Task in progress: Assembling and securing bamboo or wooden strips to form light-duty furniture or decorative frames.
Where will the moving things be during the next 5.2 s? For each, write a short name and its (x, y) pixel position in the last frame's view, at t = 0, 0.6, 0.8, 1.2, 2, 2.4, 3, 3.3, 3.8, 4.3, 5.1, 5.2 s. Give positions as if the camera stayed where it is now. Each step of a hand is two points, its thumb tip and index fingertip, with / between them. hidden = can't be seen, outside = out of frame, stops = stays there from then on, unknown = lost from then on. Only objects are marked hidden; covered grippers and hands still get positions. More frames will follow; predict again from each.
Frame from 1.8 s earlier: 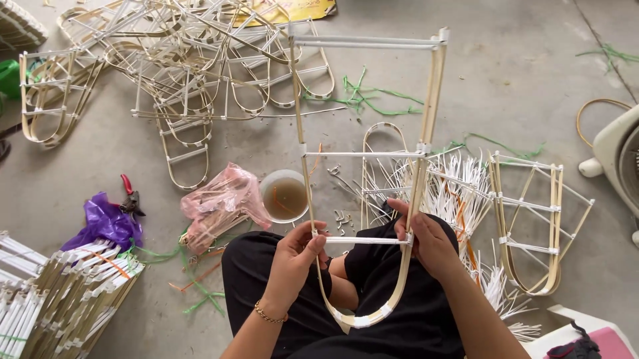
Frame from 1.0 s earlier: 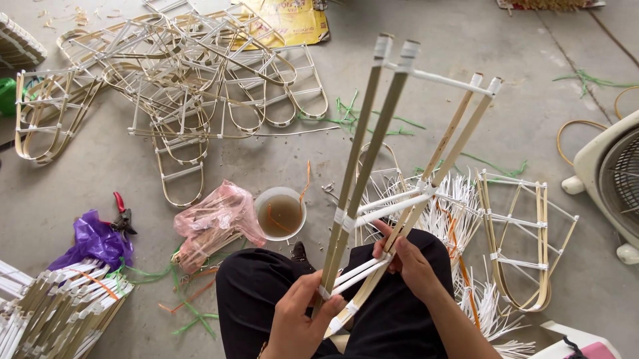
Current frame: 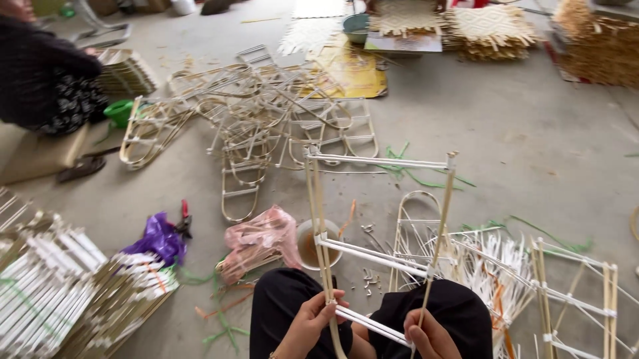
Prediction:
U-shaped bamboo frame with white rungs: (377, 255) (376, 249) (376, 234) (424, 222) (486, 273) (453, 242) (386, 217) (389, 218) (492, 263) (403, 213) (399, 215) (412, 228)
dark cloth with red edge: outside outside outside outside outside outside (367, 338) (367, 344) (375, 327) (384, 309) (350, 318) (359, 310)
left hand: (334, 304)/(343, 295) (340, 296)/(351, 287) (342, 288)/(357, 278) (382, 343)/(389, 330) (382, 357)/(395, 336) (377, 354)/(388, 327) (356, 348)/(356, 334) (354, 350)/(360, 327) (353, 344)/(364, 320) (367, 355)/(371, 333) (355, 345)/(361, 323) (355, 346)/(363, 320)
right hand: (412, 327)/(408, 329) (413, 323)/(410, 321) (425, 312)/(419, 312) (458, 306)/(451, 307) outside (451, 348)/(447, 329) (376, 327)/(368, 316) (364, 331)/(363, 328) (409, 304)/(401, 291) (382, 303)/(370, 294) (369, 305)/(366, 302) (362, 313)/(365, 297)

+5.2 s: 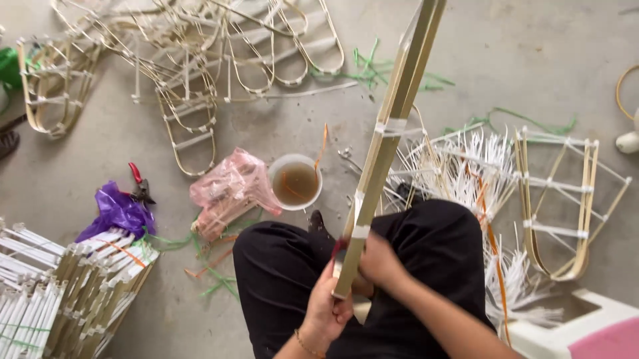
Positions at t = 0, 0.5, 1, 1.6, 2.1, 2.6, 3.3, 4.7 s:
U-shaped bamboo frame with white rungs: (388, 145) (383, 135) (366, 137) (360, 143) (379, 141) (346, 171) (370, 210) (321, 263)
dark cloth with red edge: (341, 249) (335, 260) (360, 252) (357, 251) (353, 223) (374, 230) (365, 215) (358, 248)
left hand: (344, 280)/(348, 251) (342, 277)/(345, 260) (344, 287)/(348, 261) (342, 290)/(342, 262) (343, 293)/(346, 261) (330, 315)/(334, 290) (352, 282)/(356, 291) (343, 275)/(354, 281)
right hand: (346, 248)/(347, 230) (343, 247)/(343, 242) (360, 233)/(357, 222) (351, 230)/(351, 220) (351, 222)/(348, 216) (367, 223)/(358, 222) (363, 215)/(360, 218) (345, 245)/(345, 252)

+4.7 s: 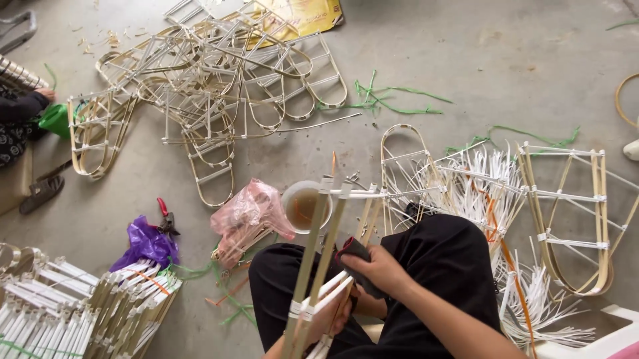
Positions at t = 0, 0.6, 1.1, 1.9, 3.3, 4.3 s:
U-shaped bamboo frame with white rungs: (324, 279) (358, 289) (339, 284) (343, 287) (331, 282) (349, 287)
dark cloth with red edge: (357, 261) (367, 223) (354, 269) (373, 258) (367, 242) (378, 264)
left hand: (345, 290)/(357, 296) (351, 308)/(357, 308) (335, 295)/(344, 303) (341, 301)/(350, 312) (332, 302)/(339, 302) (334, 344)/(320, 323)
right hand: (346, 261)/(347, 269) (367, 227)/(364, 224) (358, 261)/(351, 251) (376, 227)/(372, 239) (368, 229)/(365, 237) (365, 255)/(362, 259)

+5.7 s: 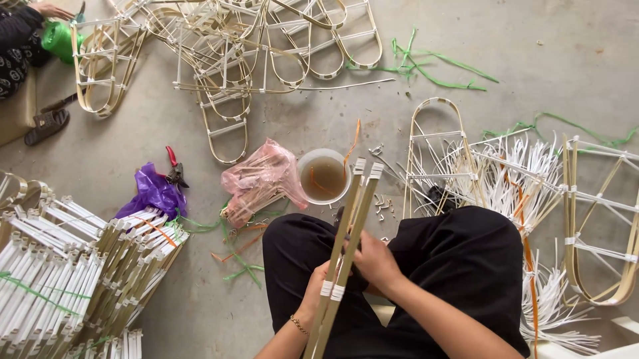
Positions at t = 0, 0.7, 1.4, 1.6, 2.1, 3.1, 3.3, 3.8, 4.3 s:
dark cloth with red edge: (344, 229) (344, 223) (345, 219) (343, 221) (355, 257) (348, 222) (370, 223) (358, 262) (361, 214)
right hand: (349, 234)/(350, 225) (352, 224)/(359, 222) (356, 222)/(366, 227) (351, 226)/(358, 225) (347, 238)/(360, 235) (360, 210)/(361, 215) (362, 206)/(362, 218) (344, 245)/(350, 233) (347, 211)/(362, 207)

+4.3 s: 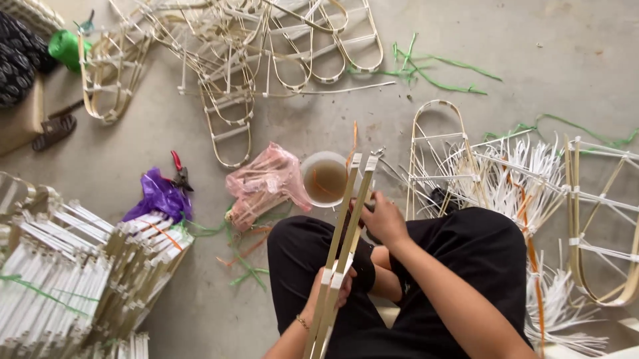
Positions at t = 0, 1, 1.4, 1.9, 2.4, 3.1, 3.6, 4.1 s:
U-shaped bamboo frame with white rungs: (338, 259) (349, 261) (339, 246) (347, 202) (365, 215) (367, 221) (359, 219) (356, 213)
dark cloth with red edge: (365, 214) (357, 219) (376, 230) (399, 236) (366, 269) (362, 268) (366, 247) (383, 246)
left hand: (347, 269)/(353, 276) (348, 272)/(355, 279) (340, 264)/(361, 271) (344, 278)/(356, 292) (356, 289)/(359, 291) (354, 292)/(358, 290) (350, 289)/(357, 294) (351, 286)/(358, 292)
right hand: (351, 211)/(366, 208) (363, 211)/(366, 211) (365, 209)/(363, 223) (395, 201)/(383, 205) (355, 258)/(357, 247) (350, 258)/(356, 246) (358, 240)/(365, 226) (374, 238)/(379, 220)

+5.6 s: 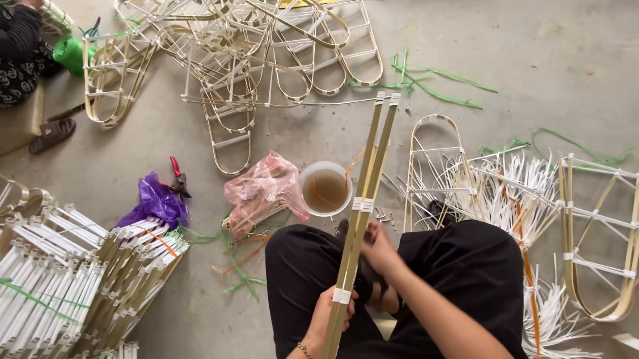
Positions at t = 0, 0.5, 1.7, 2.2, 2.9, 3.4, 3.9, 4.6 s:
U-shaped bamboo frame with white rungs: (360, 217) (356, 216) (345, 214) (377, 167) (371, 174) (372, 171) (368, 170) (386, 168)
dark cloth with red edge: (363, 249) (368, 231) (361, 282) (393, 260) (365, 248) (366, 259) (375, 287) (387, 260)
left hand: (350, 299)/(356, 297) (348, 292)/(357, 299) (341, 287)/(352, 302) (357, 300)/(359, 293) (358, 302)/(361, 283) (363, 307)/(362, 281) (361, 301)/(365, 281) (369, 293)/(372, 274)
right hand: (352, 240)/(363, 224) (359, 218)/(359, 214) (347, 264)/(346, 256) (384, 232)/(378, 231) (350, 248)/(366, 234) (348, 260)/(353, 251) (359, 263)/(358, 257) (380, 255)/(379, 249)

